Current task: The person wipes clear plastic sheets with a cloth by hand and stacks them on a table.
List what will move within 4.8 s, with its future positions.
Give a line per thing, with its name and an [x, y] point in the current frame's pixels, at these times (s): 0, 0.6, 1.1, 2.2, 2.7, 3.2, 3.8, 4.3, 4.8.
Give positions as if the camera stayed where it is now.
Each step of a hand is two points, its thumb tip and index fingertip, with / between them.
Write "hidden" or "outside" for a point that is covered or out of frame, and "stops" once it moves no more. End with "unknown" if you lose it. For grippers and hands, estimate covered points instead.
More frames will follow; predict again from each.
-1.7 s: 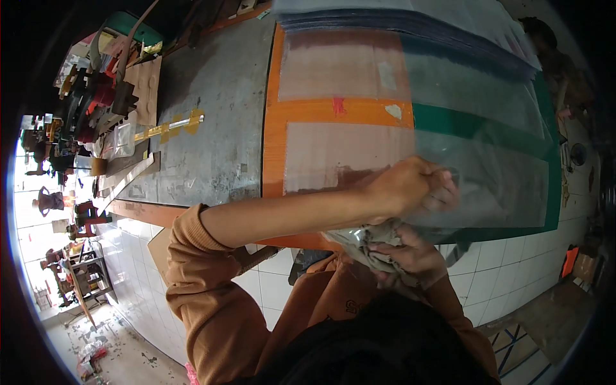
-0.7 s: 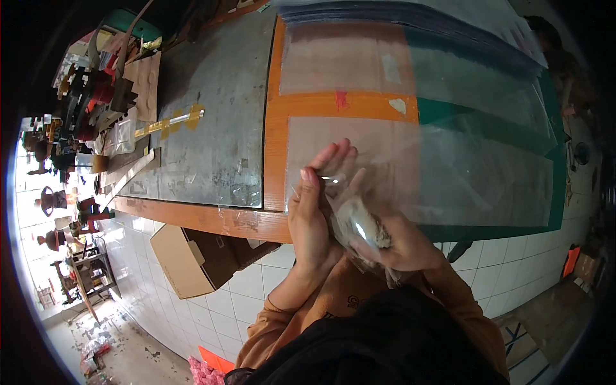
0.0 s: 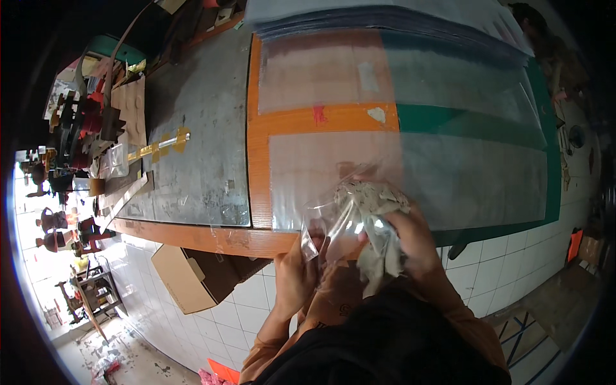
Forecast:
beige cloth rag: [375, 219] [477, 182] [471, 181] [423, 215] [394, 223] [390, 197] [409, 175] [448, 202] [467, 192]
clear plastic sheet: [409, 183] [392, 204] [379, 181] [404, 187] [388, 182] [378, 172] [361, 198] [379, 197] [378, 180]
left hand: [310, 241]/[315, 234] [255, 276]/[263, 261] [255, 114]/[246, 84] [532, 122]/[528, 130] [542, 128]/[525, 127] [391, 114]/[381, 121] [365, 148]/[358, 137] [354, 186]/[366, 154] [374, 148]/[366, 94]
right hand: [369, 220]/[357, 193] [511, 169]/[500, 151] [516, 172]/[507, 150] [437, 181]/[426, 172] [390, 188]/[377, 172] [390, 175]/[377, 171] [395, 198]/[406, 163] [469, 165]/[468, 142] [499, 168]/[503, 145]

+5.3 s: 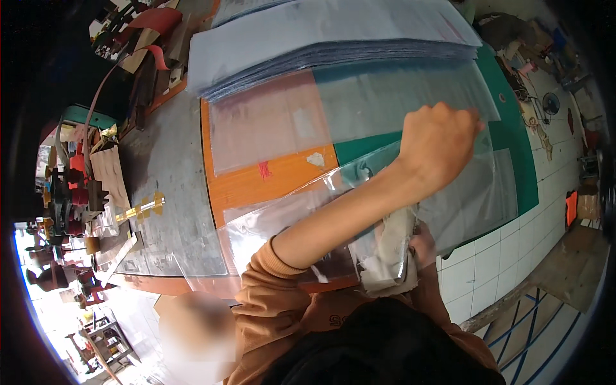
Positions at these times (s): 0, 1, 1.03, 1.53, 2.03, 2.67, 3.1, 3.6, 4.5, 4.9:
beige cloth rag: [393, 248] [351, 239] [339, 247] [446, 197] [446, 197] [446, 197] [435, 187] [349, 220] [539, 174] [478, 206]
clear plastic sheet: [351, 221] [354, 212] [354, 210] [326, 216] [357, 208] [339, 108] stops
left hand: [473, 126]/[461, 130] [457, 87]/[452, 103] [451, 78]/[448, 94] [410, 88]/[405, 82] [238, 244]/[233, 228] [212, 134]/[197, 117] [277, 250]/[256, 211] [254, 241]/[231, 208] [252, 236]/[234, 211] [264, 249]/[261, 243]
right hand: [400, 235]/[388, 217] [356, 248]/[347, 217] [353, 260]/[339, 228] [465, 190]/[456, 163] [513, 115]/[504, 113] [484, 73]/[490, 71] [437, 204]/[436, 181] [311, 260]/[306, 250] [556, 181]/[560, 174] [527, 207]/[530, 159]

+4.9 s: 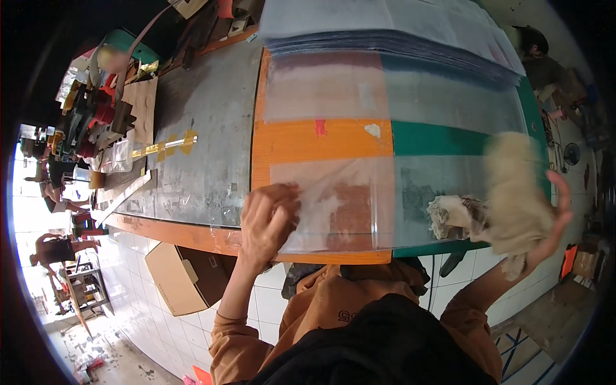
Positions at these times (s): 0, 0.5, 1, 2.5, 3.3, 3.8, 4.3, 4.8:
beige cloth rag: [505, 207] [523, 233] [520, 216] [537, 211] [390, 249] [453, 222] [455, 227] [433, 228]
clear plastic sheet: [404, 200] [402, 273] [402, 203] [407, 207] [423, 203] [409, 217] [429, 221] [443, 221]
left hand: [295, 211]/[297, 201] [283, 321]/[283, 317] [292, 252]/[306, 239] [312, 255]/[307, 257] [356, 271]/[349, 272] [318, 283]/[324, 259] [505, 173]/[494, 184] [511, 175]/[505, 190]
right hand: [548, 212]/[553, 175] [543, 211]/[545, 192] [527, 231]/[530, 219] [575, 237]/[576, 213] [409, 264]/[413, 213] [493, 212]/[485, 195] [491, 212]/[489, 189] [443, 215]/[455, 184]

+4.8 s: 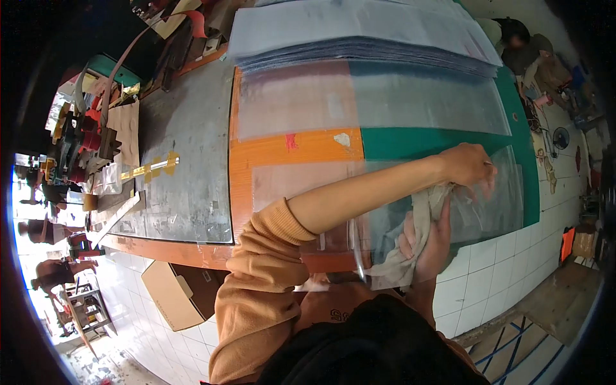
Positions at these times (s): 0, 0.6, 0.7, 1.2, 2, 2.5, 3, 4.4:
beige cloth rag: [416, 231] [313, 198] [352, 268] [337, 223] [330, 238] [327, 270] [350, 233] [366, 196]
clear plastic sheet: [428, 221] [407, 225] [402, 215] [396, 209] [396, 205] [383, 200] [400, 208] [379, 213]
left hand: [493, 171]/[489, 187] [519, 205]/[505, 217] [517, 184]/[493, 189] [295, 179]/[314, 168] [285, 180]/[322, 180] [263, 162]/[292, 150] [293, 255]/[296, 242] [223, 241]/[231, 239]
right hand: [425, 218]/[437, 185] [336, 250]/[330, 241] [335, 253]/[322, 236] [343, 229]/[335, 200] [342, 260]/[315, 211] [352, 286]/[316, 257] [365, 216]/[350, 184] [368, 234]/[356, 215]

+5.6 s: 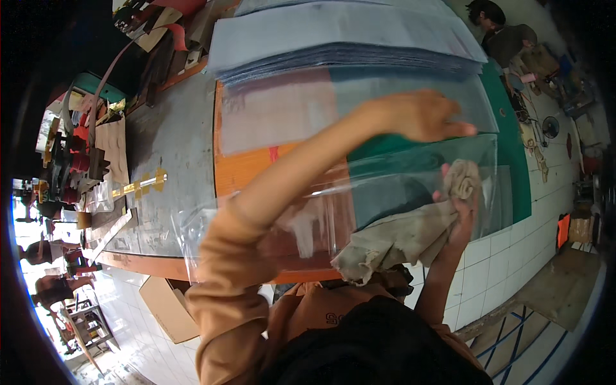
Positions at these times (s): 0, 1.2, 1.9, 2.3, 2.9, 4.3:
beige cloth rag: [414, 231] [383, 231] [389, 247] [395, 237] [462, 282] [430, 196]
clear plastic sheet: [346, 217] [348, 212] [348, 212] [343, 212] [347, 215] [335, 227]
left hand: [463, 138]/[451, 120] [423, 155]/[413, 162] [401, 165]/[408, 157] [405, 159]/[411, 152] [408, 169]/[415, 161] [258, 270]/[258, 258]
right hand: [459, 194]/[465, 165] [389, 207]/[371, 186] [419, 204]/[414, 182] [415, 213]/[413, 182] [495, 252]/[492, 242] [430, 186]/[429, 164]

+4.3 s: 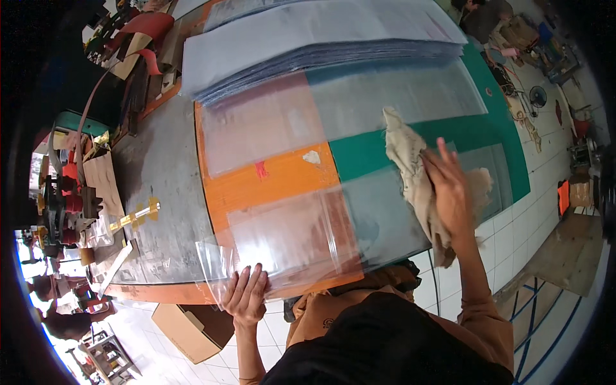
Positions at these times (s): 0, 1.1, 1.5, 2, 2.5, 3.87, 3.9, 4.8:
beige cloth rag: [424, 188] [446, 206] [469, 190] [469, 190] [469, 190] [469, 190] [469, 190] [338, 236]
clear plastic sheet: [332, 231] [332, 234] [320, 223] [245, 203] [337, 107] [329, 107] stops
left hand: [262, 285]/[260, 273] [252, 283]/[250, 270] [184, 294]/[184, 290] [115, 224]/[114, 227] [229, 108]/[210, 80] [234, 207]/[202, 162] [253, 240]/[222, 188] [269, 276]/[266, 260]
right hand: [423, 177]/[418, 155] [460, 205]/[449, 193] [456, 188]/[460, 145] [414, 177]/[405, 169] [471, 69]/[469, 67] [480, 110]/[481, 87] [476, 138]/[478, 105] [339, 229]/[332, 216]

